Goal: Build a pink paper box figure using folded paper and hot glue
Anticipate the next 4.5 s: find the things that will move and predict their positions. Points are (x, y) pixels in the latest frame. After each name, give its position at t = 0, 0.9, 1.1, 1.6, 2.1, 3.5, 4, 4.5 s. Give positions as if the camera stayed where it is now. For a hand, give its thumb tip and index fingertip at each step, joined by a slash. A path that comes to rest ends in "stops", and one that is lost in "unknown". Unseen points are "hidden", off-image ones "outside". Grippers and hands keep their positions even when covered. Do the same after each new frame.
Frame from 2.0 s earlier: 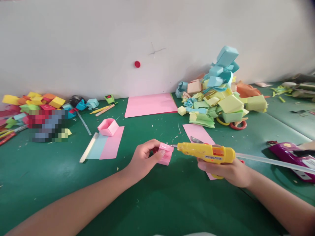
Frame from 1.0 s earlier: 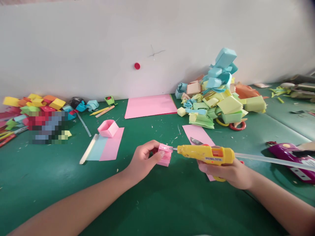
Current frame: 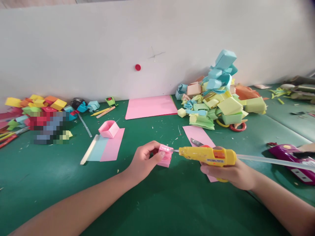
right hand: (200, 166)/(209, 175) (203, 166)/(206, 173) (202, 167)/(203, 174) (195, 168)/(202, 175) (196, 168)/(204, 175) (199, 167)/(206, 174) (201, 166)/(205, 173) (204, 165)/(208, 167)

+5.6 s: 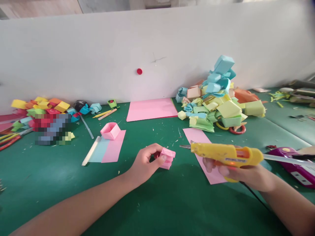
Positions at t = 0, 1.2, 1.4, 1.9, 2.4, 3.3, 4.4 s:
yellow hot glue gun: (234, 155) (254, 163) (256, 164) stops
pink paper box with accordion spring: (167, 159) (166, 159) (167, 160) (169, 161) (174, 162) (176, 157) (177, 153)
left hand: (166, 155)/(168, 156) (164, 154)/(166, 155) (163, 155)/(164, 154) (168, 159)/(166, 157) (172, 160)/(172, 156) (167, 155)/(169, 150) (173, 165)/(177, 164)

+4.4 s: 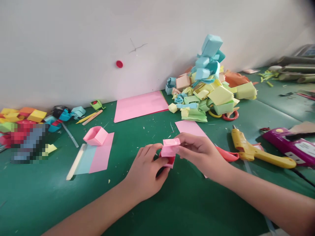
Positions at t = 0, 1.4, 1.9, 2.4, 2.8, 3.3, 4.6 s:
pink paper box with accordion spring: (169, 153) (169, 154) (166, 159) (176, 164) (184, 158) (183, 161) (186, 151)
open pink paper box: (95, 136) (95, 136) (110, 134) (124, 133) (155, 147) (162, 155) (163, 158)
left hand: (167, 166)/(170, 163) (152, 159)/(149, 166) unknown
right hand: (174, 149)/(175, 153) (175, 144)/(179, 153) (173, 146)/(170, 153) (176, 142)/(176, 154) (180, 139)/(176, 149) (174, 146)/(176, 148) (179, 143)/(182, 140)

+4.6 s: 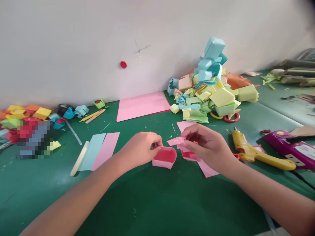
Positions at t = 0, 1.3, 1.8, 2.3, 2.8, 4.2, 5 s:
pink paper box with accordion spring: (188, 150) (183, 153) (181, 151) (184, 155) stops
left hand: (159, 147)/(159, 152) (166, 148)/(163, 149) (163, 153)/(165, 152) (170, 164)/(173, 156) (168, 162)/(171, 158) (169, 162)/(169, 156) (168, 163)/(171, 158)
right hand: (181, 142)/(184, 140) (179, 149)/(177, 155) (177, 152)/(175, 159) (178, 157)/(168, 155) (183, 153)/(170, 153) (182, 153)/(169, 152) (184, 154)/(167, 145)

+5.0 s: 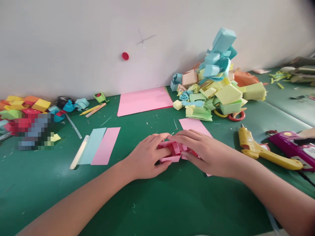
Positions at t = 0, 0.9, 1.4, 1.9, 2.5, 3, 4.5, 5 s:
open pink paper box: (170, 153) (167, 149) (167, 153) (167, 152) (167, 153) (167, 152) (165, 148) (165, 148)
left hand: (169, 160)/(172, 155) (166, 155)/(169, 147) (171, 160)/(169, 153) (173, 160)/(166, 158) (173, 160)/(169, 156) (173, 161)/(168, 158) (170, 155)/(165, 152) (169, 155)/(164, 152)
right hand: (186, 152)/(168, 142) (187, 151)/(173, 133) (183, 153)/(170, 135) (183, 153)/(168, 139) (182, 154)/(168, 140) (182, 155)/(168, 141) (182, 149)/(169, 136) (182, 149)/(167, 136)

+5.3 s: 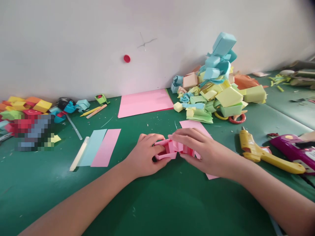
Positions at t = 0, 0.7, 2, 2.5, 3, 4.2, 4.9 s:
left hand: (170, 158)/(165, 154) (169, 158)/(167, 149) (169, 155)/(166, 154) (169, 154)/(161, 158) (168, 154)/(168, 141) (171, 157)/(165, 154) (171, 159)/(168, 144)
right hand: (184, 152)/(169, 140) (183, 154)/(170, 136) (187, 146)/(175, 141) (187, 146)/(174, 141) (188, 147)/(176, 141) (188, 147)/(178, 139) (188, 148)/(180, 136)

